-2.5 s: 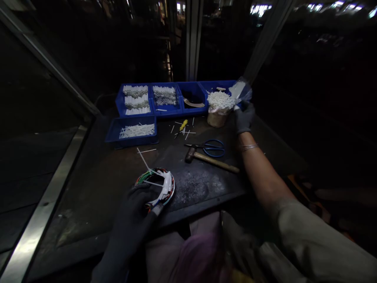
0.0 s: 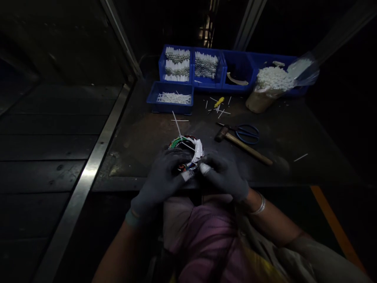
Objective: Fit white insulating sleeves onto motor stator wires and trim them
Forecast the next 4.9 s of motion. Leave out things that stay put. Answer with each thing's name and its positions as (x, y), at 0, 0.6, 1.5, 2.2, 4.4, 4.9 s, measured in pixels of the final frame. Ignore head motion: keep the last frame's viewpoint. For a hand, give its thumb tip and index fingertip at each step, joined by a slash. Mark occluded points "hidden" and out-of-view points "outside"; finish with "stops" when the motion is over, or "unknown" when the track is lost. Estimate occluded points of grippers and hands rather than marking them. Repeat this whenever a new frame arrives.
blue-handled scissors: (242, 132) (242, 132) (257, 137) (227, 108) (221, 180) (209, 147)
thin white cable tie: (193, 165) (186, 164) (146, 151) hidden (157, 148) hidden
left hand: (192, 170)/(194, 160) (192, 173)/(196, 158) (199, 151)/(198, 154) (192, 156)/(195, 153) (165, 97)/(167, 86) (187, 130)/(189, 129)
right hand: (199, 168)/(197, 170) (191, 169)/(188, 168) (264, 141)/(264, 136) (201, 129)/(204, 131) (220, 186)/(219, 183) (214, 151)/(216, 145)

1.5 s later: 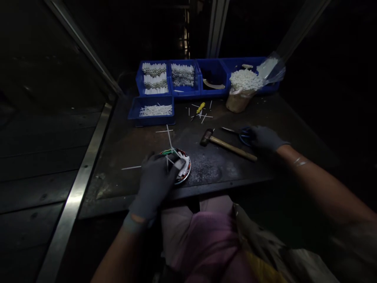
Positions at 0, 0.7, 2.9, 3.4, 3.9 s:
blue-handled scissors: (243, 135) (203, 115) (211, 185) (197, 153) (183, 163)
thin white cable tie: (133, 167) hidden (144, 162) hidden hidden
left hand: (182, 160)/(183, 162) (177, 166)/(180, 162) (144, 112)/(146, 101) (167, 141)/(171, 140) (147, 173)/(153, 167)
right hand: (249, 138)/(249, 134) (180, 139)/(185, 140) (208, 191)/(208, 188) (200, 157)/(203, 150) (187, 164)/(191, 157)

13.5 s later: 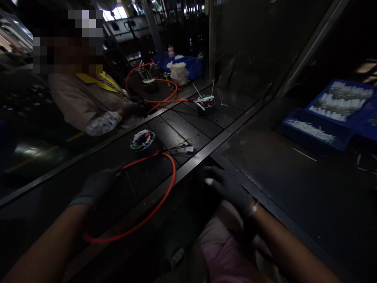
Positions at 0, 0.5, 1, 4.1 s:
wired motor stator with red cable: (206, 103) (206, 103) (208, 108) (322, 177)
left hand: (120, 172)/(124, 168) (159, 127)/(159, 124) (222, 107)/(217, 103) unknown
right hand: (205, 181)/(200, 171) (156, 214)/(152, 207) (239, 203)/(230, 204) (300, 182)/(300, 185)

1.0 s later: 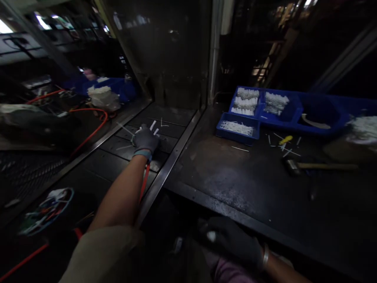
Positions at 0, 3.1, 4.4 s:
wired motor stator with red cable: (145, 138) (256, 173) (267, 174)
right hand: (206, 234)/(200, 240) (245, 183)/(246, 185) outside

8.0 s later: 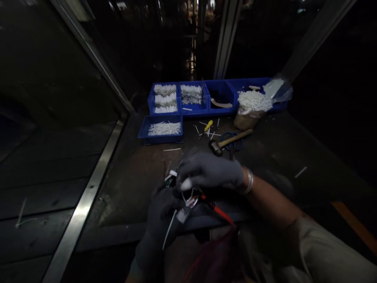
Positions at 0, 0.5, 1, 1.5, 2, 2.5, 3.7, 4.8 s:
wired motor stator with red cable: (182, 187) (182, 184) (182, 183) (180, 188) (182, 184) (183, 202) (188, 201) (185, 198)
thin white cable tie: (170, 229) (170, 230) (171, 230) (176, 214) (166, 211) (162, 173) stops
white insulating sleeve: hidden hidden (161, 90) (185, 158) (188, 164) (192, 220) hidden hidden
right hand: (178, 177)/(177, 177) (165, 97)/(164, 98) (165, 89)/(166, 92) (182, 151)/(188, 153) (181, 157)/(187, 157) (199, 216)/(200, 219) (221, 193)/(210, 188) (198, 217)/(192, 210)

